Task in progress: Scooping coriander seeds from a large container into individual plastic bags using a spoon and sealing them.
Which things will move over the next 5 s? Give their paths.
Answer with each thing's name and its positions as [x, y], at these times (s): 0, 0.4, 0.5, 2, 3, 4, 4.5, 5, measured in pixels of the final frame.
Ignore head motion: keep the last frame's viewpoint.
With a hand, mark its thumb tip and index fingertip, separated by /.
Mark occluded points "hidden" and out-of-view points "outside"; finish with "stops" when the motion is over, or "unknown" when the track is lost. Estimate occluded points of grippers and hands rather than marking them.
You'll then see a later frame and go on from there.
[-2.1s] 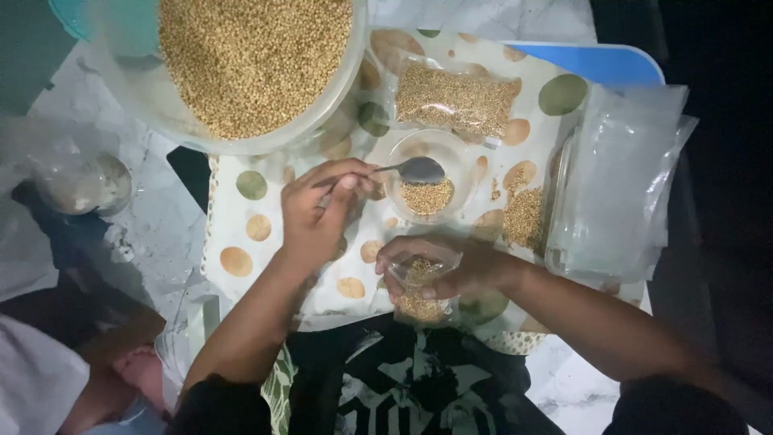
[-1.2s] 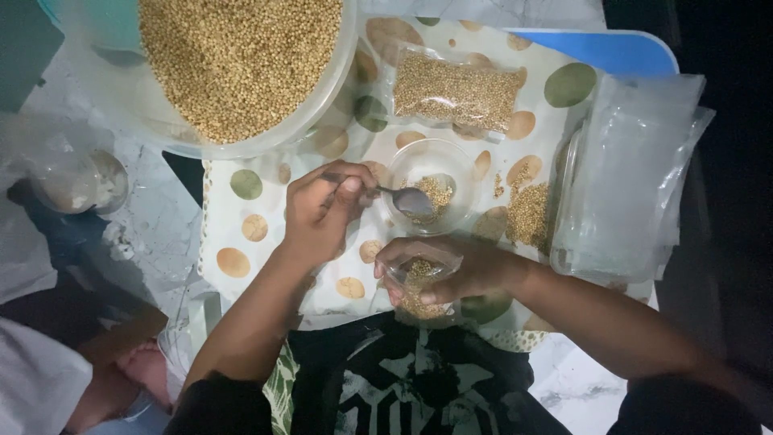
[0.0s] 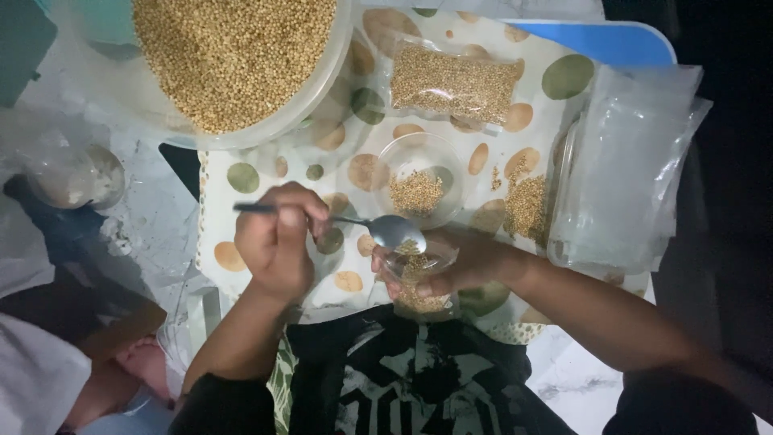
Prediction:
metal spoon: [336, 220] [359, 184] [371, 176] [347, 199] [344, 217] [367, 183] [353, 195] [347, 253]
open clear plastic bag of coriander seeds: [419, 277] [417, 275] [418, 274] [422, 284] [422, 292] [417, 275] [418, 283] [418, 294]
left hand: [283, 208]/[323, 215] [328, 187]/[350, 189] [343, 177]/[361, 185] [302, 182]/[328, 190] [304, 229]/[333, 220] [347, 172]/[357, 193] [318, 181]/[345, 190] [312, 243]/[339, 248]
right hand: [424, 291]/[382, 273] [426, 292]/[383, 268] [423, 295]/[377, 273] [427, 302]/[382, 278] [428, 311]/[381, 282] [418, 300]/[376, 278] [420, 310]/[378, 284] [401, 323]/[369, 246]

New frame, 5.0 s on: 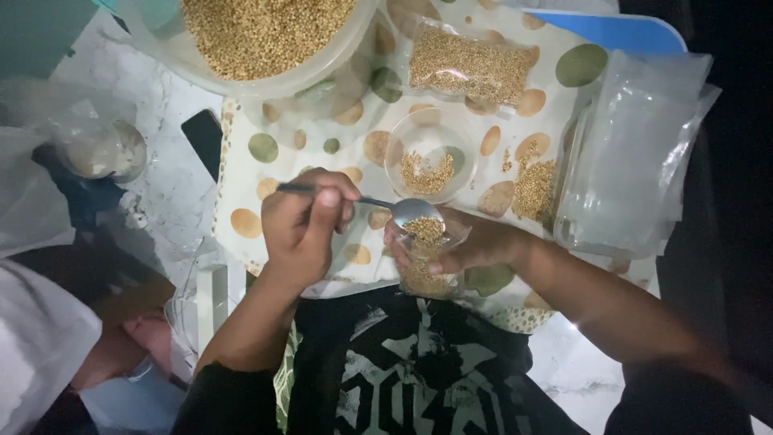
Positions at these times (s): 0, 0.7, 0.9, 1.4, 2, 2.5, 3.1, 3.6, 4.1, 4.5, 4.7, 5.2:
metal spoon: [362, 201] [354, 403] outside [351, 345] [351, 310] [372, 256] [374, 266] [391, 248] [364, 276] [359, 287] [365, 296] [408, 273]
open clear plastic bag of coriander seeds: [426, 253] [446, 364] [446, 406] [410, 303] [408, 271] [412, 254] [412, 244] [424, 240] [416, 248] [421, 257] [427, 259] [456, 266]
left hand: [331, 186]/[355, 198] outside/[340, 418] outside [345, 390]/[351, 370] [322, 355]/[349, 329] [375, 256]/[378, 254] [362, 291]/[381, 276] [388, 238]/[406, 223] [370, 301]/[392, 273] [359, 344]/[376, 303] [353, 342]/[371, 312] [409, 261]/[426, 252]
right hand: [410, 269]/[381, 211] [427, 412]/[397, 332] outside/[392, 369] [390, 331]/[381, 268] [383, 295]/[379, 231] [384, 273]/[379, 212] [384, 265]/[384, 203] [390, 258]/[394, 196] [411, 278]/[425, 189] [400, 280]/[426, 221] [395, 289]/[447, 242] [417, 265]/[469, 241]

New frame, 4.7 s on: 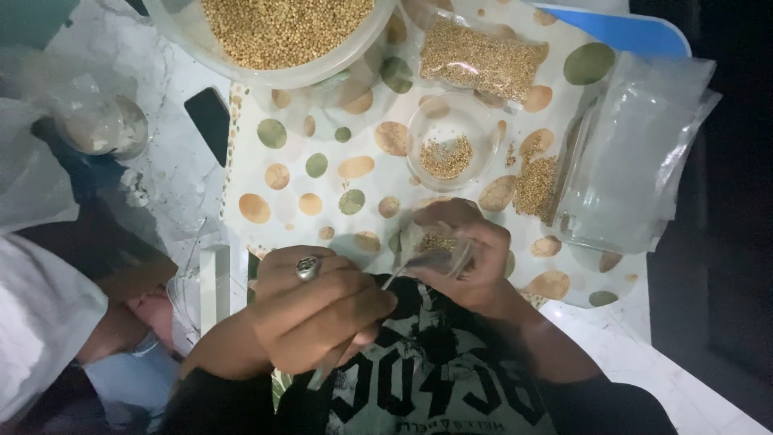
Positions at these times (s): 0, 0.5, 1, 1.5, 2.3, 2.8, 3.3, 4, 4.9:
metal spoon: [386, 285] [423, 264] [430, 256] [425, 258] [402, 259] [414, 260] [434, 267] [380, 248] [422, 141]
open clear plastic bag of coriander seeds: [434, 250] [461, 257] [464, 249] [460, 247] [450, 252] [457, 251] [465, 250] [453, 240] [457, 236]
left hand: [378, 326]/[389, 299] [424, 253]/[439, 245] [440, 251]/[450, 237] [428, 249]/[447, 238] [414, 252]/[427, 239] [433, 256]/[447, 239] [449, 258]/[463, 254] [355, 251]/[377, 235] [414, 133]/[432, 136]
right hand: [402, 277]/[455, 235] [423, 255]/[476, 235] [419, 251]/[472, 224] [420, 268]/[448, 210] [416, 276]/[505, 181] [415, 262]/[443, 222] [436, 242]/[445, 218] [423, 261]/[443, 206] [421, 247]/[441, 208]

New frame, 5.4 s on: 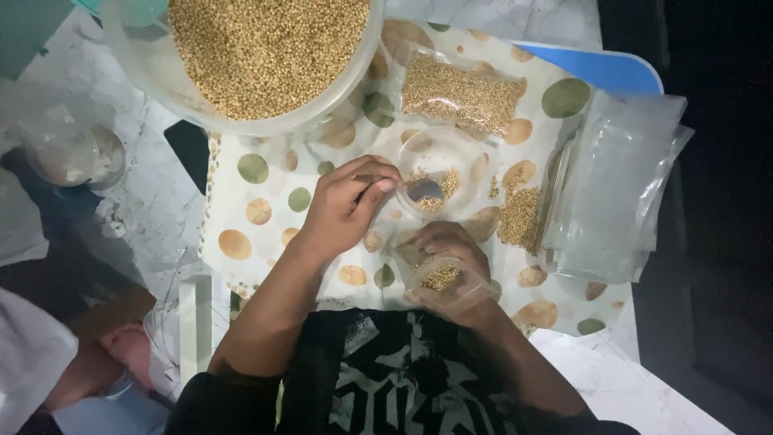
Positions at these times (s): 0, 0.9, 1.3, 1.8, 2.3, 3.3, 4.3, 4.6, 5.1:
metal spoon: [395, 182] [393, 186] [387, 180] [368, 182] [363, 267] [404, 196] [406, 189] [392, 184] [394, 191]
left hand: [391, 175]/[404, 184] [385, 170]/[388, 189] [376, 164]/[385, 180] [345, 169]/[365, 180] [335, 259]/[364, 265] [399, 203]/[417, 193] [404, 186]/[423, 180] [386, 183]/[408, 180] [392, 184]/[411, 181]
right hand: [406, 292]/[425, 249] [409, 300]/[421, 258] [404, 303]/[413, 258] [409, 311]/[414, 257] [404, 306]/[412, 249] [403, 304]/[412, 253] [402, 296]/[413, 248] stops

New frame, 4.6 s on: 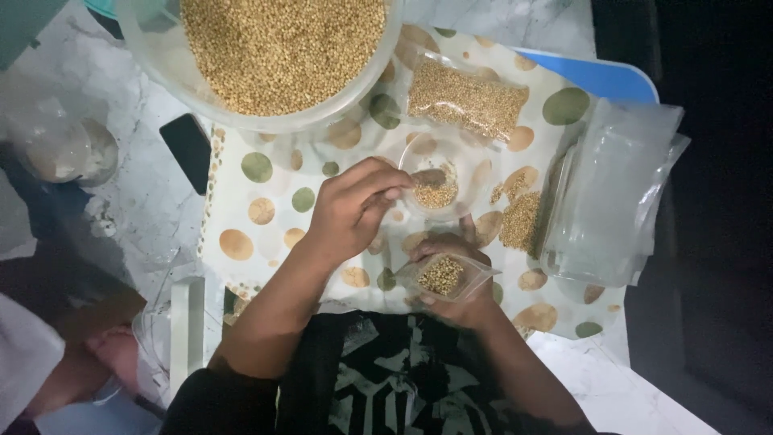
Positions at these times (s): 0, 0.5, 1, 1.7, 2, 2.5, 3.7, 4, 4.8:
left hand: [399, 184]/[420, 181] [405, 185]/[423, 182] [393, 180]/[415, 177] [384, 203]/[404, 187] [386, 189]/[404, 189] [384, 190]/[409, 192] [386, 198]/[410, 188] [392, 192]/[408, 190] [391, 185]/[413, 190]
right hand: [415, 291]/[425, 252] [413, 296]/[422, 251] [414, 297]/[424, 253] [411, 295]/[423, 246] [416, 296]/[423, 253] [414, 296]/[423, 252] [413, 301]/[420, 254] [403, 312]/[421, 259] [415, 305]/[424, 254]

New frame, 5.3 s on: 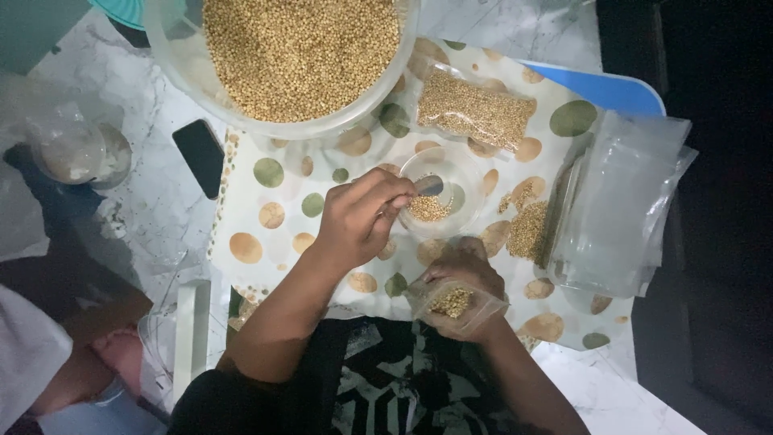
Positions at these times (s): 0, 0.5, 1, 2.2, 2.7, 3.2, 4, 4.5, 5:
metal spoon: [403, 197] [406, 205] [420, 212] [439, 204] [429, 192] [439, 216] [431, 194] [341, 247] [354, 141]
left hand: [402, 195]/[420, 193] [408, 200]/[424, 198] [420, 207]/[437, 207] [434, 214]/[451, 206] [422, 202]/[434, 200] [436, 215]/[446, 215] [433, 211]/[445, 208] [331, 291]/[338, 273] [353, 189]/[366, 169]
right hand: [430, 293]/[437, 280] [423, 312]/[435, 270] [422, 310]/[433, 264] [423, 306]/[443, 261] [419, 302]/[443, 250] [436, 308]/[448, 266] [423, 303]/[444, 257] [430, 308]/[444, 261] [431, 297]/[447, 251]

